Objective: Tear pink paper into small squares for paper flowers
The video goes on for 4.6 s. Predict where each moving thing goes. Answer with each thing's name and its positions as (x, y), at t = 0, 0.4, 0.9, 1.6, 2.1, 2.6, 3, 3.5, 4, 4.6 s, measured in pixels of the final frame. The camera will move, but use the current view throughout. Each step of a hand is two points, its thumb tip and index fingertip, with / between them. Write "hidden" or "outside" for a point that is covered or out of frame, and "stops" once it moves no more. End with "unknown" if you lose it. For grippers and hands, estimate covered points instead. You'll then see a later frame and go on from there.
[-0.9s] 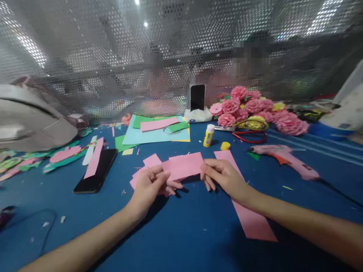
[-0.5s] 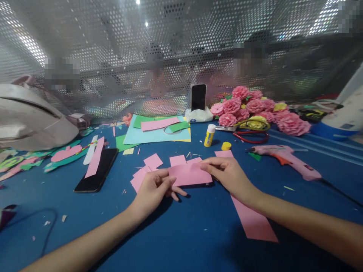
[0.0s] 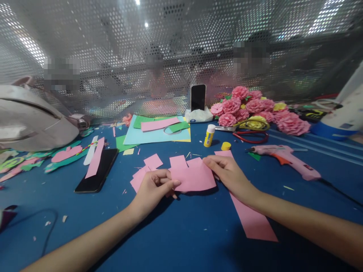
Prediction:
pink paper strip: (192, 178) (182, 180) (183, 188) (183, 178) (184, 164) (193, 215) (171, 208) (189, 207) (190, 211) (191, 210)
left hand: (181, 180)/(174, 189) (182, 183)/(173, 190) (174, 175)/(168, 195) (163, 161)/(162, 164) (166, 162)/(156, 150) (186, 185)/(186, 189) (182, 189)/(173, 193) (174, 196)/(168, 203) (189, 195)/(180, 205) (188, 196)/(183, 205)
right hand: (202, 157)/(209, 171) (191, 213)/(187, 168) (195, 182)/(187, 179) (193, 179)/(189, 161) (198, 169)/(194, 153) (198, 197)/(182, 177) (191, 200)/(182, 173) (193, 183)/(188, 197) (189, 199)/(193, 205) (190, 198)/(188, 205)

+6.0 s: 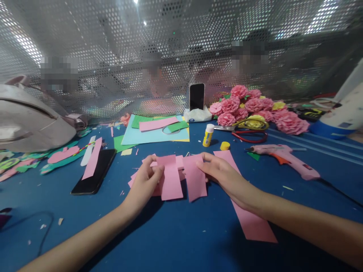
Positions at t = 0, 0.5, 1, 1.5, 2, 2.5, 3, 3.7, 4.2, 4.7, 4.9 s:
pink paper strip: (170, 178) (193, 190) (182, 188) (180, 167) (180, 170) (181, 170) (184, 173) (196, 197) (185, 189) (188, 190) (190, 190)
torn pink paper piece: (195, 178) (197, 189) (184, 186) (181, 166) (181, 169) (182, 170) (185, 173) (198, 198) (187, 189) (189, 190) (191, 190)
left hand: (167, 163)/(163, 165) (188, 182)/(190, 173) (183, 173)/(194, 169) (168, 169)/(166, 172) (168, 172)/(169, 175) (166, 168)/(166, 173) (169, 168)/(163, 181) (183, 183)/(179, 190) (182, 181)/(178, 189) (185, 184)/(189, 189) (185, 183)/(190, 186)
right hand: (196, 163)/(201, 168) (192, 167)/(200, 172) (192, 169)/(196, 163) (195, 165)/(192, 167) (195, 166)/(199, 174) (196, 165)/(203, 175) (201, 163)/(196, 168) (193, 175)/(194, 189) (190, 180)/(197, 183) stops

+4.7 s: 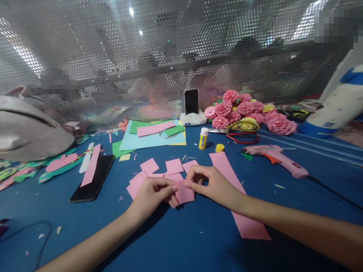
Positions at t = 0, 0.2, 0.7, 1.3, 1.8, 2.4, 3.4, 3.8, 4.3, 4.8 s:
pink paper strip: (184, 192) (186, 191) (185, 192) (182, 186) (186, 192) (183, 187) (190, 201) (187, 196) (179, 184) (182, 186)
torn pink paper piece: (185, 192) (187, 191) (186, 192) (183, 186) (186, 192) (183, 187) (191, 201) (188, 196) (180, 184) (183, 186)
left hand: (181, 186)/(185, 191) (181, 185)/(186, 188) (185, 191)/(186, 193) (179, 186)/(180, 193) (180, 189)/(180, 197) (180, 185)/(177, 193) (184, 195)/(182, 205) (182, 191)/(180, 199) (173, 186)/(174, 175) (175, 188)/(180, 179)
right hand: (183, 184)/(191, 186) (184, 183)/(192, 186) (184, 185)/(191, 187) (185, 187)/(190, 185) (184, 183)/(197, 190) (184, 183)/(201, 197) (186, 186)/(202, 202) (186, 184)/(203, 202) (187, 189)/(200, 201) (186, 191)/(202, 200)

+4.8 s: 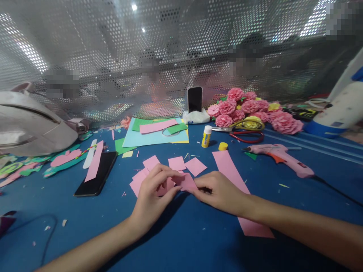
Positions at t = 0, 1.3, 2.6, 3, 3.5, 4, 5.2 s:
pink paper strip: (185, 183) (190, 185) (187, 186) (183, 188) (173, 182) (153, 171) (179, 189)
torn pink paper piece: (187, 183) (191, 185) (189, 184) (186, 188) (187, 179) (190, 163) (185, 163)
left hand: (178, 185)/(184, 176) (183, 192)/(193, 187) (187, 193)/(186, 195) (178, 181)/(174, 183) (180, 183)/(172, 175) (162, 165)/(158, 165) (174, 173)/(181, 169)
right hand: (189, 188)/(205, 197) (193, 191)/(195, 199) (188, 199)/(197, 197) (188, 186)/(186, 177) (190, 177)/(189, 170) (201, 159)/(198, 157) (186, 210)/(170, 178)

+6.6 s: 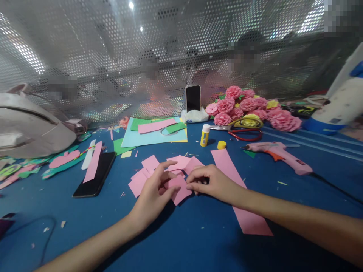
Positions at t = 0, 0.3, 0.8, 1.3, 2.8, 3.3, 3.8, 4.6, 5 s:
pink paper strip: (179, 190) (180, 190) (181, 190) (182, 188) (184, 186) (188, 195) (185, 203) (181, 187) (181, 187)
left hand: (178, 186)/(178, 164) (178, 186)/(179, 166) (179, 186)/(181, 171) (181, 185)/(177, 186) (183, 185)/(176, 181) (184, 185)/(175, 185) (186, 193)/(183, 187) (186, 192)/(184, 173) (187, 199)/(184, 171)
right hand: (186, 187)/(187, 190) (186, 187)/(188, 191) (186, 186)/(190, 189) (186, 185)/(189, 186) (190, 182)/(203, 198) (188, 189)/(186, 186) (185, 201)/(186, 193) (188, 183)/(186, 186) (189, 183)/(186, 174)

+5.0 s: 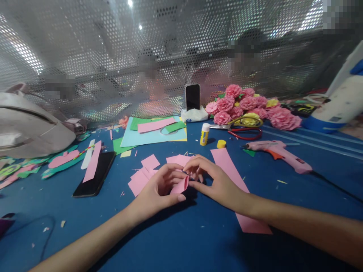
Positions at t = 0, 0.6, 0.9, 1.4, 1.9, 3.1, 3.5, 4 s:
pink paper strip: (180, 186) (178, 191) (182, 198) (187, 204) (187, 207) (182, 180) (182, 177) (181, 176)
left hand: (186, 198)/(184, 170) (188, 197)/(185, 175) (184, 192)/(183, 192) (184, 193)/(183, 199) (183, 198)/(184, 207) (176, 177)/(165, 180) (176, 175)/(166, 178) (175, 174)/(171, 169)
right hand: (188, 182)/(185, 173) (186, 190)/(187, 192) (188, 189)/(189, 194) (187, 193)/(192, 201) (189, 196)/(194, 205) (187, 179)/(191, 174) (188, 175)/(193, 170) (187, 173)/(193, 168)

